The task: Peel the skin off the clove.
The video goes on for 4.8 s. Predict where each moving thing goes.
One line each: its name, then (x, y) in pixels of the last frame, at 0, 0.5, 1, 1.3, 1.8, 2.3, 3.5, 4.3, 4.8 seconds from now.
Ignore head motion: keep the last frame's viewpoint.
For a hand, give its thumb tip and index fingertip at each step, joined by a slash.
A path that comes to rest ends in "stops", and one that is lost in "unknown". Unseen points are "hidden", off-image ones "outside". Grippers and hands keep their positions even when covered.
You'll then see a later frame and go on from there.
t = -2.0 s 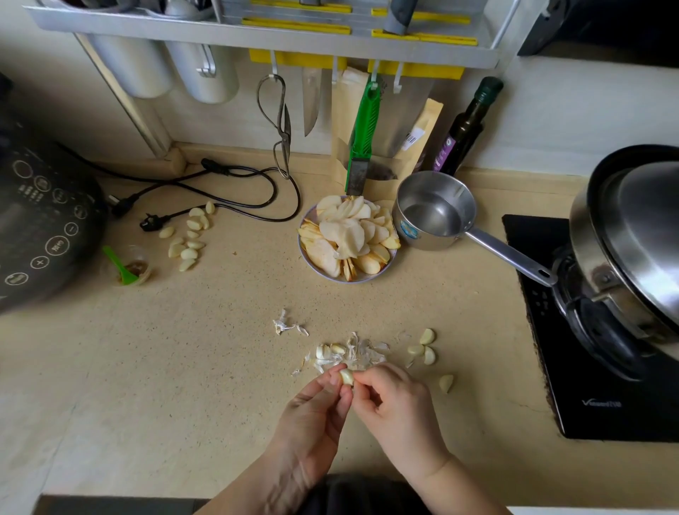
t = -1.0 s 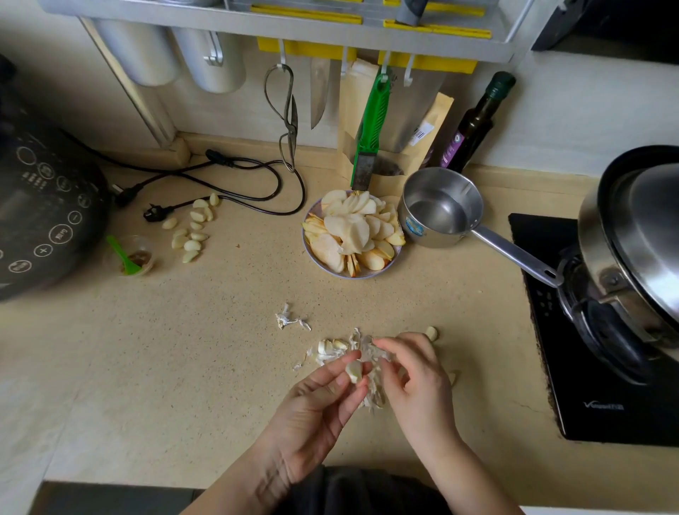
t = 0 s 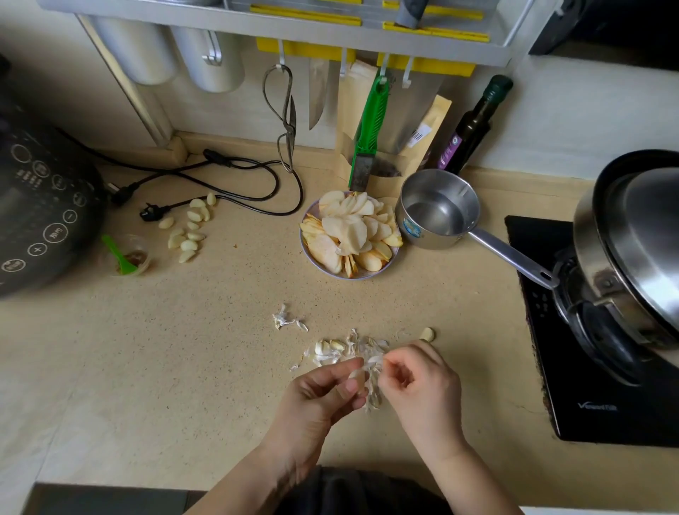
plump garlic clove: (355, 377) (346, 364) (349, 366) (351, 364) (348, 365) (360, 372) stops
left hand: (357, 387)/(363, 367) (343, 374)/(349, 356) (346, 377)/(354, 356) (351, 376)/(354, 353) (348, 373)/(350, 354) (362, 385)/(361, 360) (361, 377)/(356, 369) (361, 375)/(362, 365) (363, 374)/(364, 367)
right hand: (386, 372)/(389, 373) (366, 366)/(359, 355) (363, 374)/(362, 377) (364, 365)/(360, 362) (366, 373)/(369, 372) (379, 354)/(390, 379) (365, 371)/(359, 364) (368, 369)/(365, 355) (372, 375)/(358, 363)

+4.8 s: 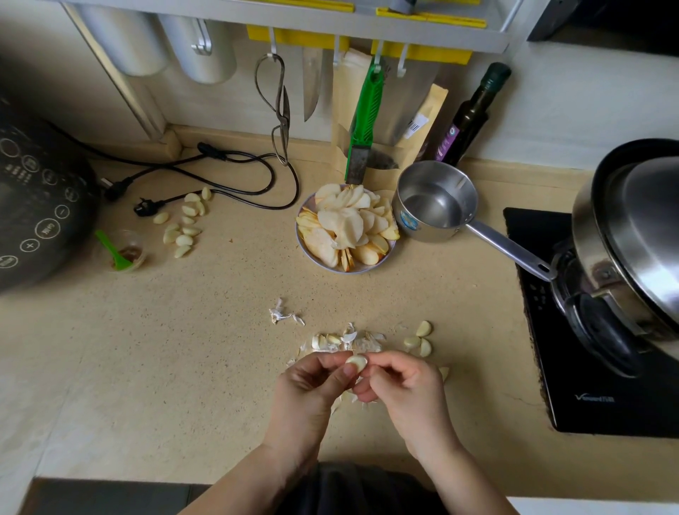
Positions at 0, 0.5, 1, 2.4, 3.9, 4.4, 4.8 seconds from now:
left hand: (358, 367)/(359, 361) (351, 367)/(358, 356) (349, 365)/(364, 352) (351, 359)/(355, 351) (342, 360)/(352, 363) stops
right hand: (368, 369)/(354, 357) (368, 365)/(360, 352) (371, 361)/(370, 349) (362, 360)/(360, 340) (360, 367)/(353, 346) (355, 367)/(352, 341) (356, 368)/(354, 346)

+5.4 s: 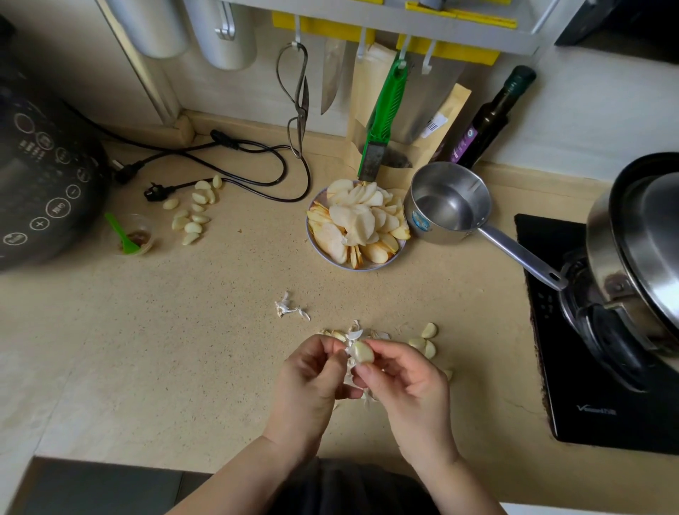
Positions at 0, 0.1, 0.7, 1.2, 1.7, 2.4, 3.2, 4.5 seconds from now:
left hand: (345, 350)/(352, 362) (337, 347)/(346, 359) (364, 361)/(369, 339) (361, 358)/(366, 353) (353, 353)/(360, 360) (352, 354)/(355, 365) (358, 354)/(365, 358) (357, 352)/(368, 335)
right hand: (359, 365)/(363, 341) (361, 360)/(363, 338) (374, 356)/(368, 348) (363, 367)/(366, 347) (365, 360)/(363, 347) (363, 364)/(366, 345) (370, 363)/(367, 349) (362, 359)/(374, 339)

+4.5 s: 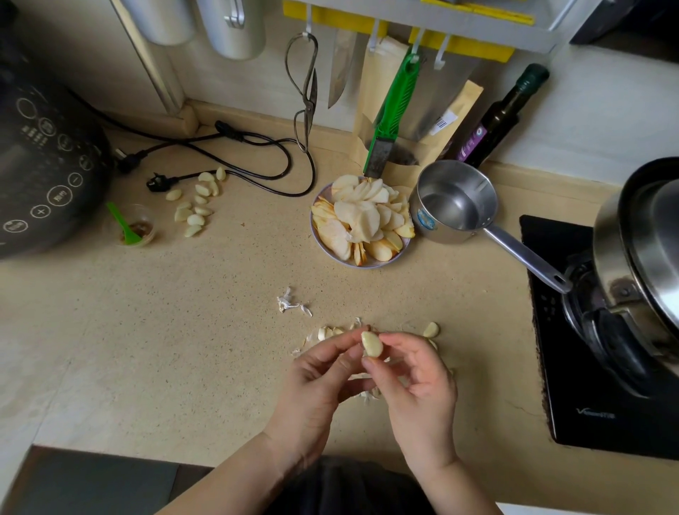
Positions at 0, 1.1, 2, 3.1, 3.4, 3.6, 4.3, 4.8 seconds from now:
plump garlic clove: (371, 344) (358, 353) (363, 355) (358, 360) (356, 355) (357, 356) (356, 364) (363, 364)
left hand: (361, 351)/(371, 333) (358, 359)/(373, 344) (357, 362)/(369, 338) (354, 367)/(362, 343) (351, 361)/(357, 336) (354, 361)/(359, 337) (351, 357)/(364, 348) (357, 362)/(372, 347)
right hand: (366, 357)/(378, 337) (367, 350)/(362, 348) (379, 354)/(376, 360) (375, 362)/(368, 356) (374, 368)/(371, 363) (373, 367)/(373, 372) (366, 361)/(366, 369) (392, 354)/(389, 362)

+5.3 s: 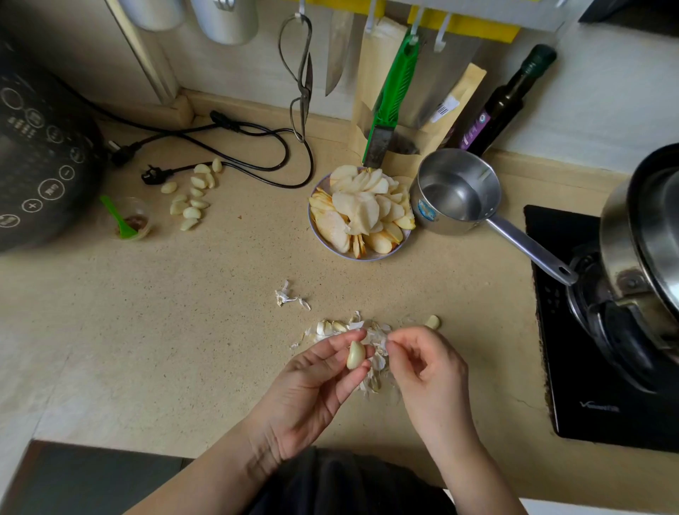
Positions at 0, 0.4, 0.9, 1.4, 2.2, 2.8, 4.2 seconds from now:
left hand: (351, 357)/(367, 337) (348, 353)/(362, 337) (354, 359)/(362, 341) (355, 360)/(363, 342) (355, 355)/(368, 349) (366, 363)/(372, 358) (361, 359)/(364, 353)
right hand: (391, 345)/(390, 347) (372, 353)/(367, 333) (359, 364)/(357, 352) (362, 362)/(358, 357) (366, 361)/(360, 340) (367, 356)/(369, 357) (377, 353)/(374, 349)

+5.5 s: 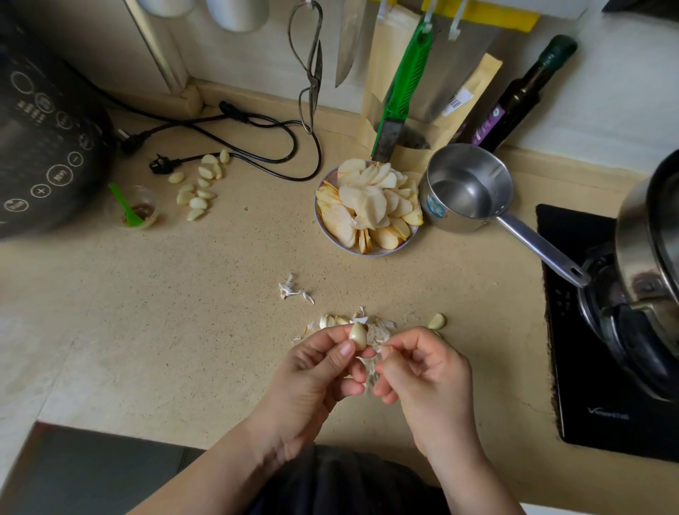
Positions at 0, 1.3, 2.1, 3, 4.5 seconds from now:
plump garlic clove: (359, 337) (367, 346) (362, 342) (457, 338) (451, 339)
left hand: (356, 351)/(370, 340) (362, 361)/(372, 339) (350, 344)/(373, 357) (325, 322)/(327, 302) (341, 354)/(348, 350)
right hand: (382, 350)/(380, 356) (377, 357)/(370, 355) (369, 346)/(374, 358) (452, 346)/(459, 328) (354, 357)/(348, 350)

